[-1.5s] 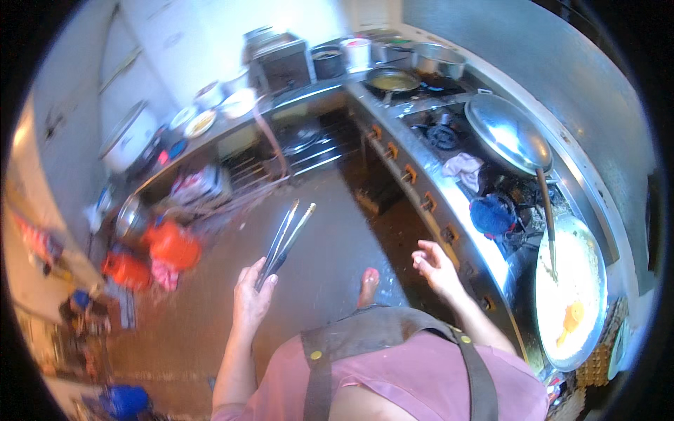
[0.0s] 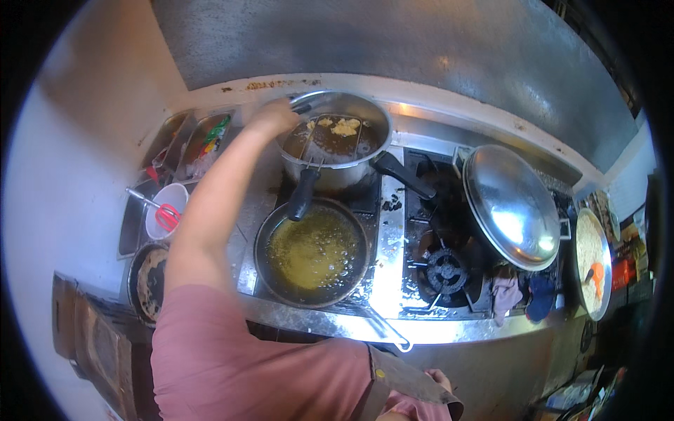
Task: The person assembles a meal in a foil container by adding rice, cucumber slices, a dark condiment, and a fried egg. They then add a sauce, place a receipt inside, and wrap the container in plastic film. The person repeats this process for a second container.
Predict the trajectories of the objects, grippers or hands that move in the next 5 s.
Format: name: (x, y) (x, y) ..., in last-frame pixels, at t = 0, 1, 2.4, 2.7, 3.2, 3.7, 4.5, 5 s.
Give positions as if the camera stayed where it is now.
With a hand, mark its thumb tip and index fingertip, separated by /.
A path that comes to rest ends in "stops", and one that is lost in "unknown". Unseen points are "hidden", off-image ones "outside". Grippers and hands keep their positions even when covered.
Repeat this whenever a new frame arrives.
metal tongs: (299, 104) (305, 170) hidden hidden hidden hidden hidden (278, 165)
wire fry basket with black handle: (329, 145) (371, 165) (363, 152) (517, 228) hidden hidden hidden (416, 115)
fried food pieces: (342, 126) (382, 164) hidden hidden hidden hidden hidden hidden
left hand: (294, 116)/(285, 112) (319, 179)/(315, 189) (323, 168)/(314, 159) (316, 288)/(364, 226) unknown
right hand: (422, 375)/(423, 370) (332, 332)/(345, 317) (393, 397)/(406, 395) outside outside outside outside outside

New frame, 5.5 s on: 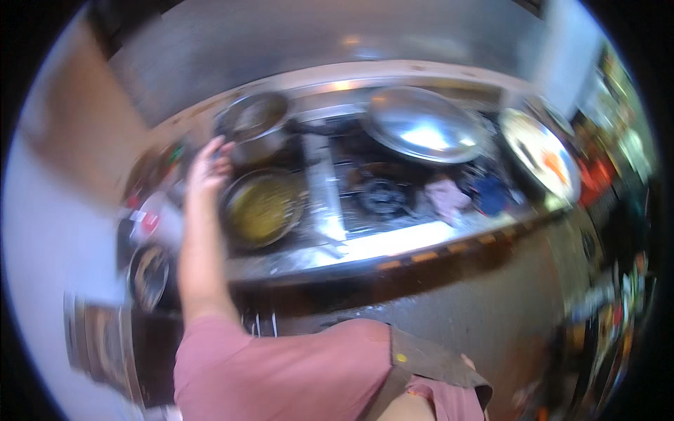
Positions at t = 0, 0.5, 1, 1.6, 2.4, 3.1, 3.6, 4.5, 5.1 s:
metal tongs: (371, 104) (529, 117) (581, 133) (611, 201) (619, 210) (629, 227) hidden hidden hidden
left hand: (218, 138)/(222, 143) (393, 92)/(384, 92) (581, 151)/(574, 144) (609, 199)/(607, 204) (615, 207)/(614, 207) (627, 232)/(629, 230) unknown
right hand: (447, 361)/(454, 357) (495, 356)/(488, 361) (560, 245)/(550, 248) (612, 271)/(606, 270) (643, 198)/(647, 201) unknown

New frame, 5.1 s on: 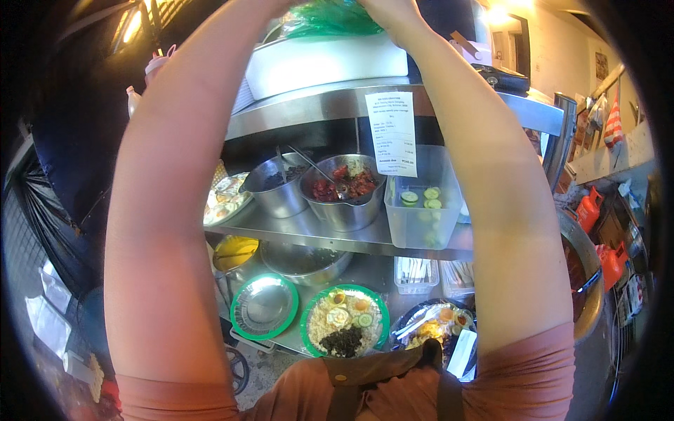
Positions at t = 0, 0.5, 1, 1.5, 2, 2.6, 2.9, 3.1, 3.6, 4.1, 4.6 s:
pack of clear plastic bags: hidden hidden hidden (312, 10) outside outside outside outside (328, 7) outside outside
right hand: outside outside (325, 0)/outside outside outside outside outside outside outside outside (340, 22)/(344, 1)

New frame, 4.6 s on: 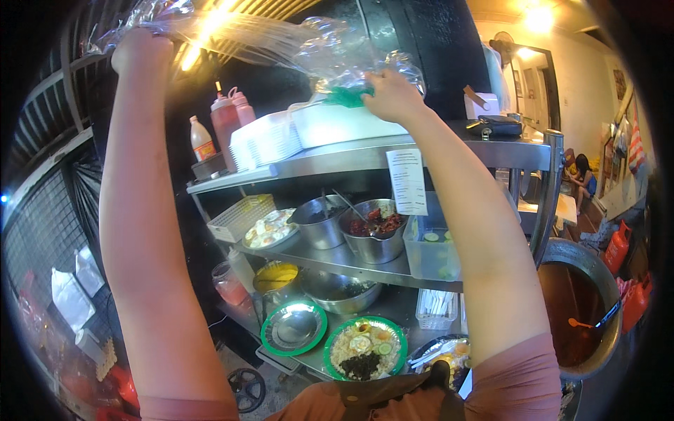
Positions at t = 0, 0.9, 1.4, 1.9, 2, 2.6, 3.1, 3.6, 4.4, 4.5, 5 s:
clear plastic bag: (211, 32) (178, 404) outside outside outside outside outside hidden outside outside outside
pack of clear plastic bags: (358, 61) (434, 106) (439, 85) (457, 97) stops
left hand: (158, 40)/(146, 40) (116, 386)/(132, 358) (219, 400)/(229, 391) (253, 412)/(263, 396) outside/(298, 410) outside outside outside outside outside outside
right hand: (364, 92)/(367, 72) (390, 160)/(395, 135) (444, 119)/(447, 103) (408, 323)/(379, 254) outside/(356, 399) outside unknown

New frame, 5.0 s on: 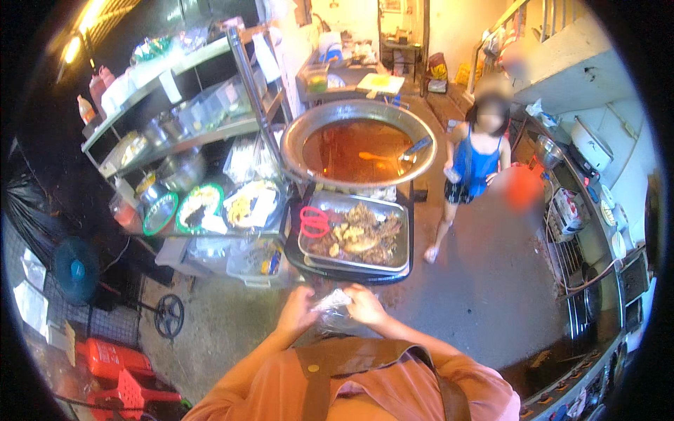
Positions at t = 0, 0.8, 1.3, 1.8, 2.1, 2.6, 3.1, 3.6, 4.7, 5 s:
clear plastic bag: (332, 307) (295, 303) (257, 297) (250, 297) (266, 282) (265, 266) (277, 311) (231, 324) (198, 312) (207, 309)
green-rimmed foil plate: (161, 213) (161, 213) (161, 213) (165, 214) (150, 216) (230, 331) (268, 329) (220, 320) (181, 285) (197, 294)
left hand: (317, 304)/(312, 299) (263, 312)/(259, 312) (226, 289)/(231, 297) (164, 227)/(158, 239) (142, 228)/(138, 234) (237, 290)/(255, 259) (251, 319)/(256, 312) (214, 331)/(215, 327) (183, 333)/(184, 330) (204, 341)/(202, 340)
right hand: (346, 303)/(342, 298) (320, 285)/(314, 288) (281, 273)/(277, 270) (249, 302)/(262, 303) (255, 289)/(267, 288) (272, 274)/(275, 269) (303, 324)/(305, 318) (241, 325)/(235, 316) (198, 298)/(206, 301) (221, 305)/(224, 306)

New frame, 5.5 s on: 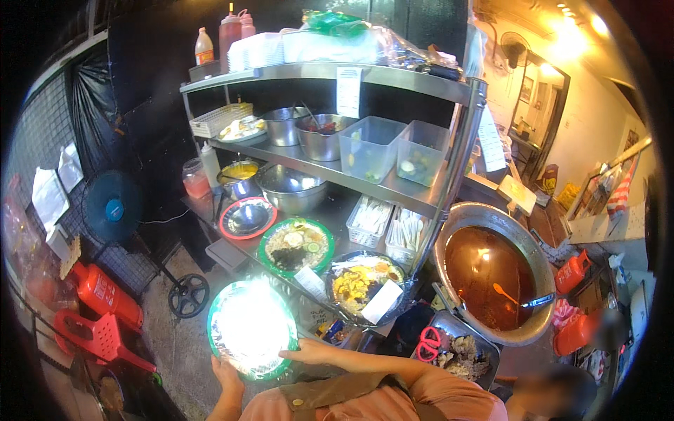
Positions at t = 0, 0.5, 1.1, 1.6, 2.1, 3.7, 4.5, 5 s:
clear plastic bag: (253, 328) (227, 313) (207, 328) (220, 341) (228, 344) (244, 344) (227, 340) (241, 340)
green-rimmed foil plate: (252, 328) (226, 309) (207, 324) (219, 337) (229, 342) (245, 341) (228, 336) (241, 339)
white paper receipt: (381, 301) (381, 301) (381, 301) (376, 297) (356, 335) stops
left hand: (224, 355)/(224, 350) (205, 331)/(209, 329) (182, 338)/(187, 339) (194, 350)/(201, 353) (201, 355)/(206, 356) (215, 349)/(216, 346) (198, 346)/(199, 343) (201, 334)/(197, 318)
right hand: (282, 356)/(293, 354) (243, 358)/(247, 365) (300, 326)/(310, 320) (381, 310)/(392, 309) (371, 336)/(366, 327) (349, 363)/(367, 358) (237, 377)/(248, 385) (290, 320)/(282, 319)

